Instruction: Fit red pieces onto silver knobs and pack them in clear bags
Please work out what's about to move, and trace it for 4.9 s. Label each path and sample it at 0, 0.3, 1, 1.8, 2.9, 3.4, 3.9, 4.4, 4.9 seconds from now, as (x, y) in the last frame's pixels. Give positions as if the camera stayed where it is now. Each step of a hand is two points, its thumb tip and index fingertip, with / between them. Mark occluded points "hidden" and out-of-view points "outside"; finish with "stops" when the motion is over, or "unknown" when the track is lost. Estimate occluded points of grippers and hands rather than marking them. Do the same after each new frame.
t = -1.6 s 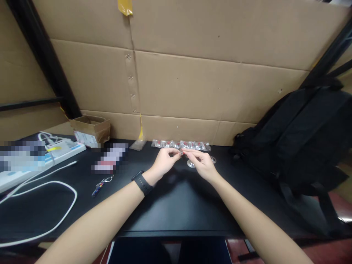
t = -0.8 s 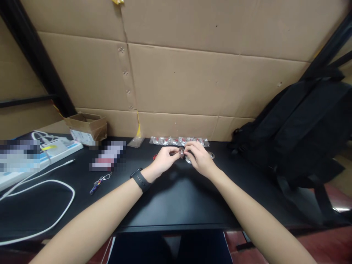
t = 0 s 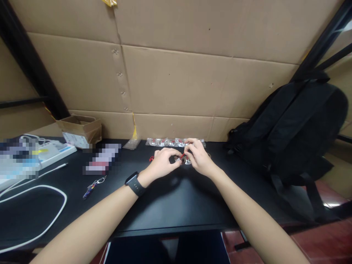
silver knob with red piece: (181, 159) (178, 163) (175, 160) (172, 160) (176, 160) (175, 155) stops
silver knob with red piece: (188, 161) (188, 161) (185, 161) (185, 161) (186, 151) (187, 150) (190, 156) (189, 155) (186, 155)
left hand: (181, 161)/(183, 158) (181, 161)/(180, 162) (174, 157)/(174, 158) (173, 155)/(172, 157) (175, 154)/(174, 156) (175, 152)/(174, 154) stops
right hand: (187, 152)/(185, 154) (183, 156)/(181, 157) (188, 159)/(188, 159) (185, 159)/(185, 160) (189, 150)/(188, 151) (191, 148)/(190, 149) (190, 153)/(190, 154) (192, 153)/(191, 154) (189, 154)/(188, 155)

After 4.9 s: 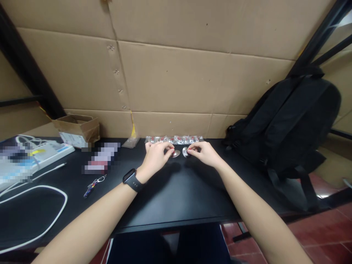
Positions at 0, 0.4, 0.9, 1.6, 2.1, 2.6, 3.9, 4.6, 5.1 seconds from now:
silver knob with red piece: (176, 153) (176, 151) (177, 150) (178, 150) (177, 150) (182, 146) (196, 140) (190, 153) (186, 160)
silver knob with red piece: (185, 153) (183, 150) (180, 150) (180, 150) (179, 150) (184, 146) (199, 140) (192, 153) (189, 160)
small clear plastic bag: (130, 142) (130, 142) (130, 142) (130, 142) (130, 142) hidden (173, 152) (178, 152) (177, 153)
left hand: (173, 149)/(174, 151) (174, 149)/(173, 149) (177, 149)/(175, 149) (180, 153)/(178, 150) (178, 153)/(177, 152) (138, 134)/(138, 130) (180, 166)/(186, 160) (182, 171)/(188, 167) (182, 174)/(188, 167)
right hand: (188, 151)/(188, 152) (186, 151)/(186, 152) (182, 151)/(181, 151) (181, 150)/(181, 150) (178, 155)/(176, 145) (182, 153)/(181, 140) (195, 146)/(196, 135) (189, 163)/(188, 153) (189, 166)/(189, 161)

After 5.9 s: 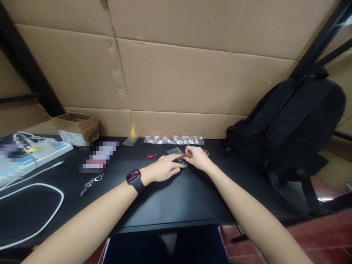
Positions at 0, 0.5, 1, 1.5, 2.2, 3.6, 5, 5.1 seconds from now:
small clear plastic bag: (176, 153) (176, 155) (177, 155) (177, 155) (179, 155) (177, 158) (173, 152) (172, 147)
left hand: (179, 170)/(187, 167) (179, 173)/(187, 169) (179, 175)/(187, 170) (179, 174)/(187, 171) (175, 166)/(183, 162) (174, 157)/(170, 164) (170, 149)/(172, 148) (165, 145)/(166, 143)
right hand: (185, 158)/(187, 157) (182, 160)/(185, 153) (183, 159)/(183, 151) (182, 159)/(181, 151) (183, 153)/(183, 148) (186, 158)/(182, 156) (176, 154)/(179, 153) (173, 150)/(178, 148)

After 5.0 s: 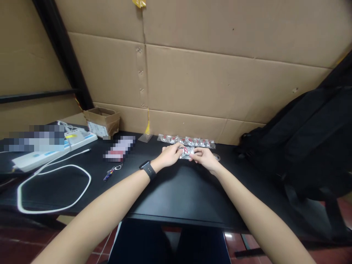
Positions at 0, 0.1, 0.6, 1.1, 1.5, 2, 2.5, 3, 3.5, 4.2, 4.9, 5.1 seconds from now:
small clear plastic bag: (186, 153) (186, 148) (169, 137) stops
small clear plastic bag: (145, 137) (145, 137) (155, 137) (168, 136) (183, 135) (196, 151) stops
round silver knob: (217, 157) (217, 157) (217, 157) (217, 157) (217, 157) (216, 157) (215, 156) (211, 147) (193, 149) (191, 150) stops
small red piece: (167, 154) (167, 154) (167, 154) (167, 154) (167, 154) (167, 154) (167, 154) (170, 154) (189, 151) stops
left hand: (184, 149)/(185, 149) (179, 146)/(180, 144) (145, 133)/(146, 128) (145, 134)/(147, 134) (179, 144)/(181, 145) (185, 157)/(190, 155) (164, 153)/(166, 151) (169, 152)/(168, 155) (190, 149)/(189, 148) (191, 150)/(190, 151) stops
right hand: (189, 155)/(192, 155) (187, 151)/(191, 150) (172, 139)/(174, 139) (182, 138)/(183, 137) (219, 153)/(217, 148) (217, 161)/(214, 154) (217, 160)/(215, 154) (210, 153)/(209, 144) (196, 152)/(196, 146) (193, 155)/(193, 147) (192, 152)/(191, 150) (191, 153)/(189, 154)

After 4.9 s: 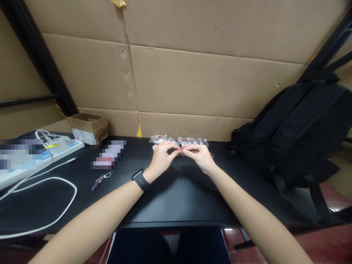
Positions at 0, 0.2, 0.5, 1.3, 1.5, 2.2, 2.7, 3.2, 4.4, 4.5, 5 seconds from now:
round silver knob: (181, 150) (182, 151) (181, 153) (182, 162) (182, 167) stops
round silver knob: (212, 155) (212, 155) (212, 155) (212, 155) (212, 155) (209, 155) (208, 156) (211, 158) (180, 150) (180, 150) (180, 147)
small red piece: (180, 152) (180, 153) (180, 154) (185, 159) (185, 164) stops
small red piece: (155, 156) (155, 156) (155, 156) (155, 154) (155, 154) (161, 153) (174, 156) (179, 155) (178, 151) stops
left hand: (181, 151)/(181, 152) (181, 152)/(180, 154) (181, 157)/(183, 147) (166, 162)/(169, 151) (159, 163)/(159, 155) (159, 153)/(158, 156) (174, 156)/(174, 157) (177, 157)/(176, 158) (184, 152)/(183, 151) (184, 152)/(183, 151) (179, 150)/(178, 150)
right hand: (183, 152)/(182, 150) (183, 153)/(181, 154) (185, 155)/(182, 156) (187, 160)/(187, 161) (186, 163)/(186, 164) (209, 159)/(207, 151) (208, 161)/(204, 153) (210, 164)/(206, 158) (182, 159)/(182, 147) (182, 159)/(182, 148) (180, 157)/(182, 149)

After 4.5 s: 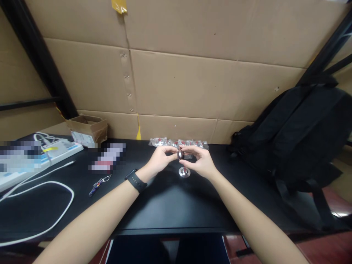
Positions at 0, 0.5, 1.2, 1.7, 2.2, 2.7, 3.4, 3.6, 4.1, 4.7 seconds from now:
small red piece: (178, 155) (177, 153) (179, 153) (176, 154) (184, 158) (177, 153) (177, 153) (177, 154) (180, 155) (181, 156)
left hand: (183, 156)/(182, 155) (178, 154)/(178, 153) (178, 153)/(179, 154) (179, 155)/(180, 156) (182, 157)/(183, 157) (178, 152)/(180, 153) (179, 154)/(180, 154) (178, 154)/(180, 154) (181, 155)/(179, 155) (177, 152)/(179, 150)
right hand: (181, 163)/(181, 152) (180, 161)/(182, 153) (182, 155)/(180, 153) (182, 157)/(181, 157) (183, 156)/(181, 154) (182, 158)/(180, 149) (181, 157)/(181, 152) (180, 158)/(180, 153) (180, 158)/(180, 153) (184, 156)/(183, 158)

